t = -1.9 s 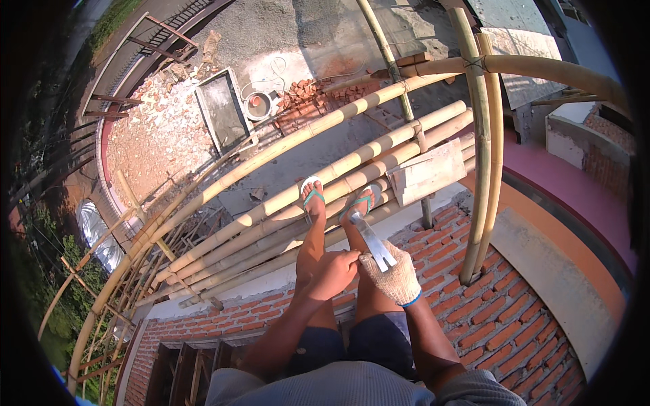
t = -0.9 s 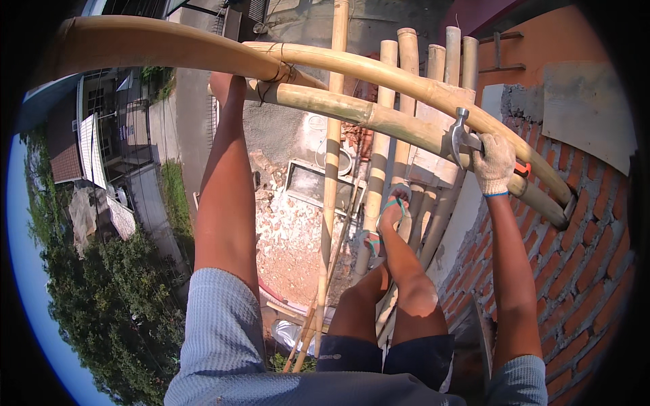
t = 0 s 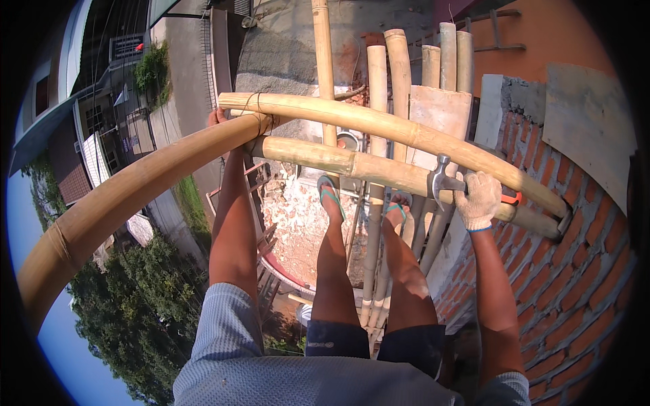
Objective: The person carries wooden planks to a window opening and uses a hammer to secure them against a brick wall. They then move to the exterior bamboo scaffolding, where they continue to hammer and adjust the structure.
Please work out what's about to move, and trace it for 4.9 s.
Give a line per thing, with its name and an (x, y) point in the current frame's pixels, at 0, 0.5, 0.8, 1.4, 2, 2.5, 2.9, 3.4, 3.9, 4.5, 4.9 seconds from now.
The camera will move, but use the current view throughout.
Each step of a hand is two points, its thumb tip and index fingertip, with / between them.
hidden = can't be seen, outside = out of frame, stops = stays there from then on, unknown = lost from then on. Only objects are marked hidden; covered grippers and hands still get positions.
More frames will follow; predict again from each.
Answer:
claw hammer with orange and black handle: (469, 189) (470, 190) (472, 188) (476, 190) (478, 190) (489, 189) (495, 186) (437, 221) (436, 161) (444, 162) (465, 181)
small wooden board: (437, 140) (437, 140) (437, 140) (437, 140) (437, 140) (437, 140) (437, 140) (437, 140) (437, 140) (437, 140) (443, 167)
left hand: (218, 107)/(221, 109) (218, 108)/(222, 109) (224, 107)/(226, 110) (224, 106)/(228, 107) (231, 106)/(230, 99) (215, 102)/(212, 94) (212, 87)/(212, 77) (213, 81)/(211, 70) (207, 81)/(206, 70) (216, 82)/(214, 74) (223, 80)/(226, 75)
right hand: (458, 186)/(468, 182) (460, 181)/(469, 184) (465, 180)/(473, 182) (470, 179)/(478, 185) (474, 178)/(480, 184) (483, 180)/(491, 175) (486, 172)/(499, 161) (437, 211)/(441, 204) (425, 161)/(442, 164) (430, 162)/(440, 165) (455, 180)/(461, 177)

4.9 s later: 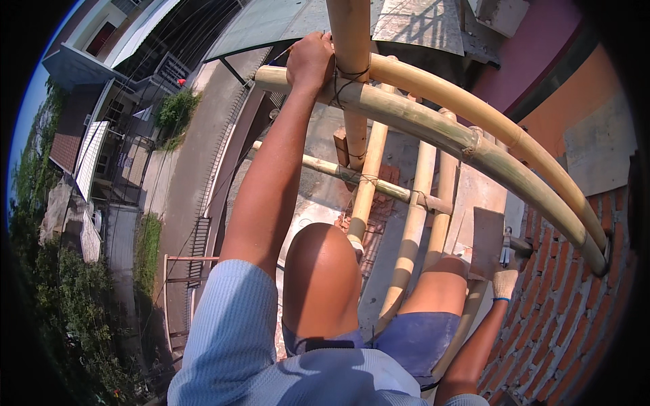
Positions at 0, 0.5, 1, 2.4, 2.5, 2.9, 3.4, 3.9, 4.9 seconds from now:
claw hammer with orange and black handle: (506, 259) (462, 214) (397, 163) (405, 140) (405, 140) (403, 138) (390, 145) (391, 147) (394, 142)
small wooden board: (487, 242) (425, 189) (380, 119) (384, 105) (384, 105) (387, 98) (380, 104) (377, 106) (381, 100)
bunch of small nails: hidden hidden hidden hidden hidden (345, 121) (338, 121) (309, 134) (323, 135)
right hand: (496, 258)/(501, 256) (441, 215)/(448, 202) (385, 147)/(390, 147) (394, 127)/(389, 132) (393, 127)/(388, 132) (387, 128)/(391, 132) (378, 127)/(388, 135) (376, 128)/(388, 129) (380, 129)/(386, 122)

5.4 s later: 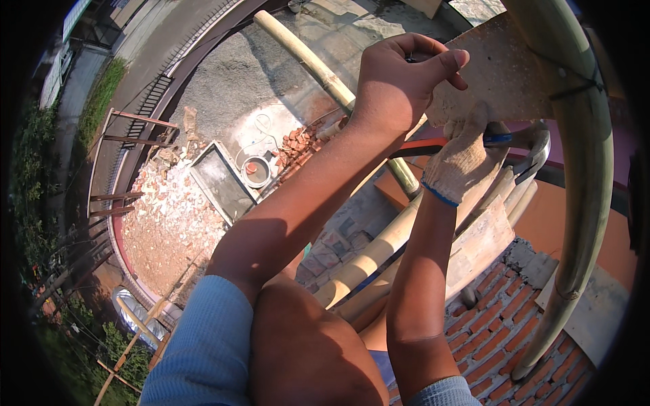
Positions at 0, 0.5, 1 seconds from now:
claw hammer with orange and black handle: (469, 142) (467, 141) (432, 256)
small wooden board: (493, 76) (485, 72) (439, 216)
bunch of small nails: (416, 59) (409, 67) (389, 120)
left hand: (469, 59)/(454, 57) (462, 72)/(444, 67) (419, 143)/(406, 136)
right hand: (479, 107)/(477, 117) (473, 101)/(471, 117) (458, 229)/(449, 233)

